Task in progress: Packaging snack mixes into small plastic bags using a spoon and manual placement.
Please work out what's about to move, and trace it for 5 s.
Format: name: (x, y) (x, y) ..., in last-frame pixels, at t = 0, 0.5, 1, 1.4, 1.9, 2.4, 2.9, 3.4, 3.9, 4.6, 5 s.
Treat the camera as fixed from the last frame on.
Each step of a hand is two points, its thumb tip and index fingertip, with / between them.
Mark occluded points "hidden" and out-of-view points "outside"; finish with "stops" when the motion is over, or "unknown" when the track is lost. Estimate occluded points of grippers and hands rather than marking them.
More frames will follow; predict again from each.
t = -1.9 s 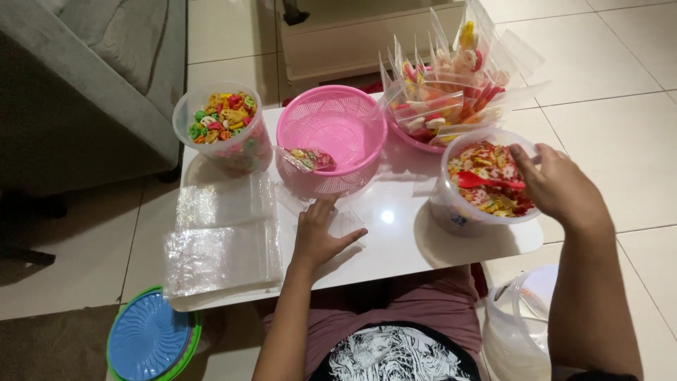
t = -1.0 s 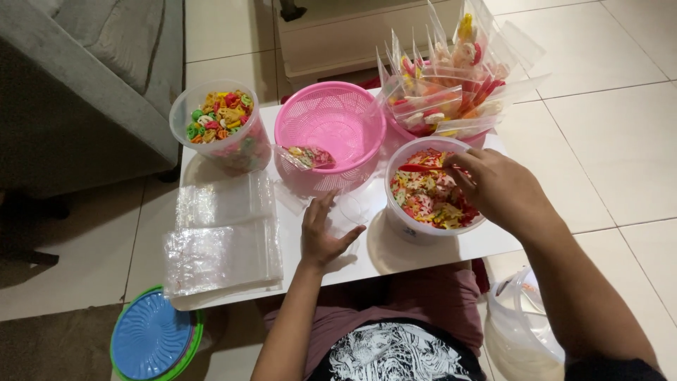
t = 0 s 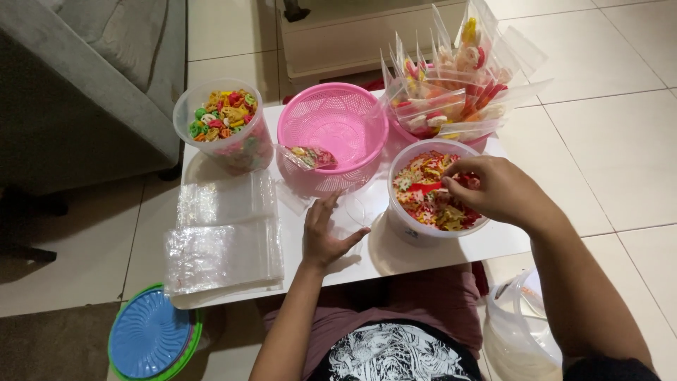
red plastic spoon: (434, 187) (441, 199) (422, 174) (408, 159) (427, 187) (431, 180) (429, 173) (427, 163) (405, 164) (432, 181) (431, 185)
right hand: (443, 186)/(445, 180) (459, 192)/(460, 195) (440, 173)/(438, 169) (430, 169)/(428, 159) (433, 187)/(434, 182) (442, 179)/(447, 174) (442, 175)/(446, 167) (443, 164)/(444, 165) (424, 172)/(423, 163) (448, 180)/(447, 179) (440, 181)/(443, 186)

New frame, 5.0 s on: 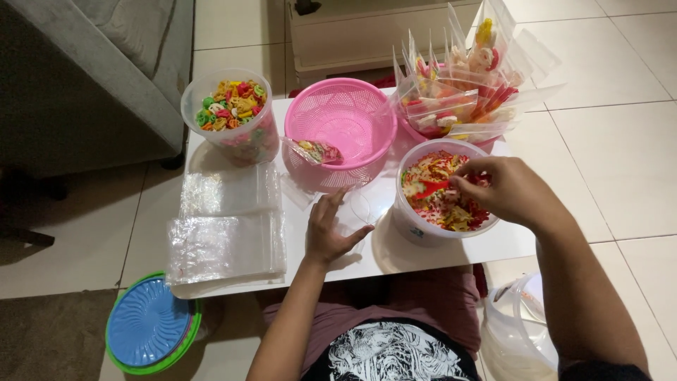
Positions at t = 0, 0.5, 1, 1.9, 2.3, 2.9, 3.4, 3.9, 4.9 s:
red plastic spoon: (440, 185) (444, 173) (393, 178) (441, 178) (445, 170) (398, 175) (436, 183) (450, 173) (443, 174)
right hand: (451, 181)/(453, 187) (460, 172)/(460, 174) (410, 182)/(406, 174) (454, 178)/(459, 175) (463, 171)/(463, 170) (413, 180)/(414, 169) (446, 185)/(447, 179) (462, 173)/(464, 173) (460, 176)/(467, 168)

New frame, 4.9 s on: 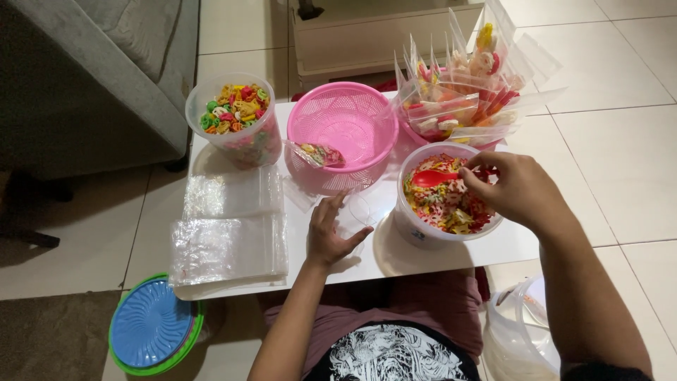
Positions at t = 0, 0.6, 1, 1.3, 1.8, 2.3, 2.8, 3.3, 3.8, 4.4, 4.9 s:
red plastic spoon: (443, 177) (443, 184) (444, 194) (455, 192) (445, 199) (437, 199) (451, 196) (433, 174) (445, 168) (439, 190) (452, 179)
right hand: (460, 178)/(468, 171) (458, 192)/(460, 181) (448, 195)/(454, 189) (465, 190)/(466, 191) (462, 194)/(461, 195) (444, 199)/(446, 194) (464, 191)/(464, 197) (441, 177)/(447, 171) (466, 169)/(469, 164) (450, 190)/(453, 185) (465, 176)/(465, 180)

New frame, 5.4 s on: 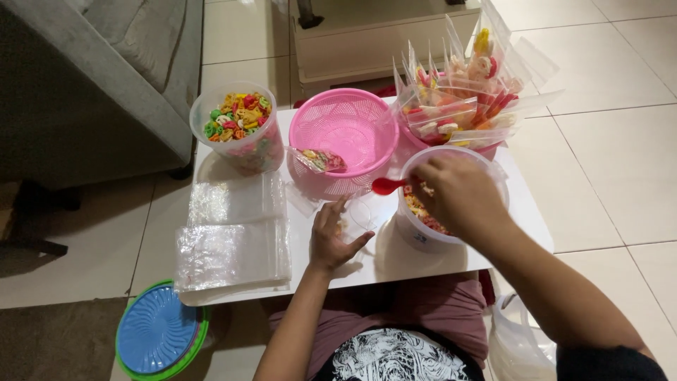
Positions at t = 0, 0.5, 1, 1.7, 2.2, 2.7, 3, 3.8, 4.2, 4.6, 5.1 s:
clear tub of red and yellow flower-shaped snacks: (449, 200) (449, 200) (449, 200) (449, 200) (449, 200) (452, 200) (467, 195) (501, 181) stops
red plastic spoon: (401, 184) (432, 190) (443, 185) (421, 176) (435, 167) (500, 176) stops
left hand: (373, 234)/(347, 194) (373, 233)/(347, 193) (373, 233)/(347, 195) (374, 234)/(347, 195) (373, 234)/(346, 195) (374, 232)/(348, 193) (374, 231)/(348, 192) (340, 199)/(334, 196) (341, 208)/(349, 201) (358, 219)/(358, 207) (339, 213)/(339, 198)
right hand: (416, 189)/(413, 178) (439, 193)/(440, 185) (455, 185)/(461, 181) (435, 178)/(440, 172) (455, 173)/(456, 164) (412, 228)/(419, 199) (421, 224)/(438, 202) (382, 254)/(383, 218) (359, 236)/(362, 223) (360, 222)/(357, 207) (371, 227)/(372, 219)

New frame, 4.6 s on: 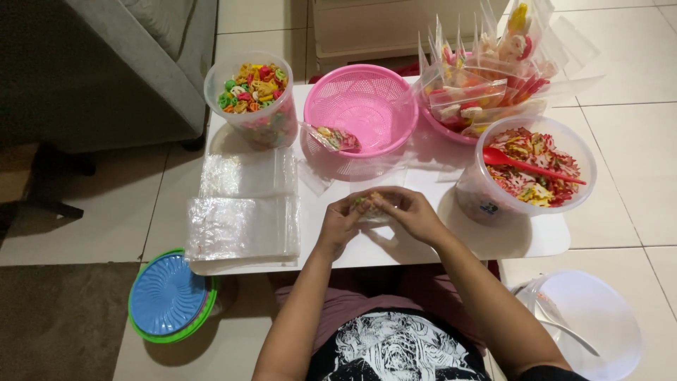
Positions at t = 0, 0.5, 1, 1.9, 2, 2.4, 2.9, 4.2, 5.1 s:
small clear plastic snack bag: (369, 206) (379, 201) (387, 192) (386, 198) (386, 194) (376, 200) (369, 204) (363, 210) (374, 204)
left hand: (373, 202)/(374, 190) (353, 195)/(354, 179) (340, 191)/(347, 177) (360, 198)/(360, 179) (352, 198)/(352, 180) (360, 211)/(359, 188) (370, 208)/(369, 186) (351, 190)/(360, 184) (345, 204)/(349, 181)
right hand: (375, 205)/(373, 189) (386, 211)/(386, 202) (381, 198)/(382, 195) (382, 207)/(378, 188) (378, 206)/(374, 195) (371, 211)/(372, 201) (374, 218)/(377, 206) (372, 231)/(367, 205) (371, 218)/(372, 204)

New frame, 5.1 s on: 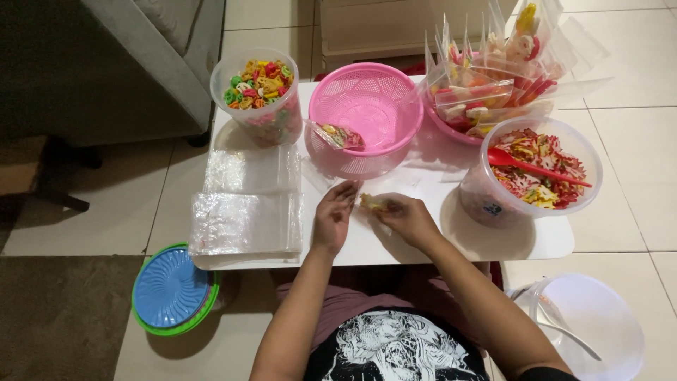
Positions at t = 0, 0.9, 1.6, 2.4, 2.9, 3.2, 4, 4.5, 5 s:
clear tub of red and yellow flower-shaped snacks: (532, 173) (532, 173) (535, 163) (521, 164) stops
red plastic spoon: (531, 169) (531, 169) (531, 169) (506, 168) (523, 147) (505, 158) (517, 166) (528, 160) (530, 147)
small clear plastic snack bag: (377, 203) (377, 205) (349, 141) stops
left hand: (347, 202)/(351, 179) (376, 213)/(364, 184) (409, 203)/(372, 156) (415, 203)/(389, 153) (411, 203)/(389, 154) stops
right hand: (373, 217)/(374, 202) (378, 220)/(377, 206) (559, 157)/(565, 140) (522, 180)/(526, 175) (556, 150)/(541, 135) (530, 157)/(520, 152) (518, 170)/(512, 162) (547, 161)/(538, 157) (553, 149)/(543, 143)

